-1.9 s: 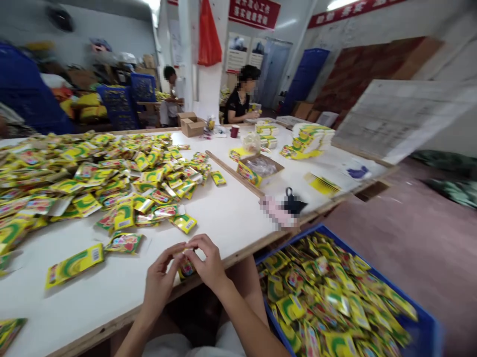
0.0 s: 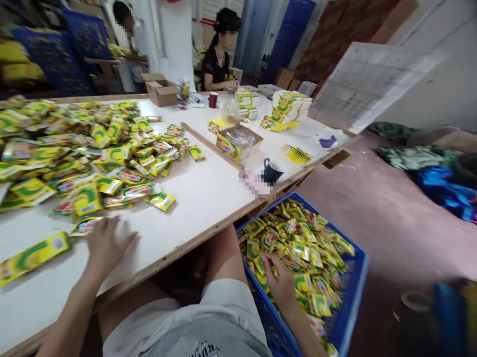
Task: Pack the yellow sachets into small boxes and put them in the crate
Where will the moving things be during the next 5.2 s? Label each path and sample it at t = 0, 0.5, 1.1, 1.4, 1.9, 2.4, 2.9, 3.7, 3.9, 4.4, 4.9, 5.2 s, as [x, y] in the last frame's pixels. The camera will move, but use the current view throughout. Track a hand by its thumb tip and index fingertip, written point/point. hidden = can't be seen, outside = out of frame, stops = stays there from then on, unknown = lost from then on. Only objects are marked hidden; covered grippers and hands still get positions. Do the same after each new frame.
small yellow-green box: [139, 191] [139, 191] [162, 218] [170, 231] [162, 236] [160, 242] [159, 243] hidden hidden hidden hidden hidden
small yellow-green box: [161, 201] [161, 201] [161, 201] [161, 201] [161, 201] [161, 201] [161, 201] [161, 201] [161, 201] [159, 199] [173, 206] [173, 206]
right hand: [264, 260]/[260, 256] [182, 232]/[175, 232] [171, 225]/[174, 215] [176, 226]/[172, 215] [168, 222]/[161, 218] [158, 231]/[158, 229] [158, 233]/[156, 232] [254, 233]/[249, 232] [238, 229]/[233, 228] [194, 220]/[189, 217] [176, 215]/[174, 209] [180, 211]/[181, 203]

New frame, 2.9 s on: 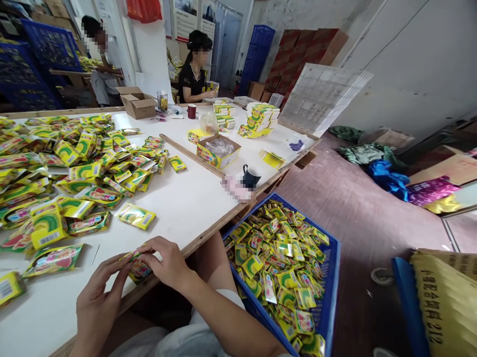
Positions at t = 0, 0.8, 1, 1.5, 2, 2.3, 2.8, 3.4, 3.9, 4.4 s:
small yellow-green box: [136, 216] [136, 216] [136, 216] [139, 217] [154, 224] [154, 224] [152, 252] [149, 257] [148, 259] [282, 219]
left hand: [131, 267]/[132, 258] [98, 268]/[99, 256] [92, 260]/[86, 247] [145, 215]/[124, 206] [147, 224]/[133, 215] [146, 227]/[138, 220] [145, 243]/[149, 237] [142, 245]/[145, 239] [139, 252]/[144, 246] [142, 257]/[143, 249]
right hand: [136, 256]/[133, 255] [236, 241]/[232, 241] [221, 238]/[217, 238] [176, 235]/[170, 234] [156, 233]/[153, 227] [160, 228]/[160, 220] [158, 235]/[154, 235] [150, 241]/[146, 240] [149, 244]/[143, 243] [275, 218]/[275, 215]

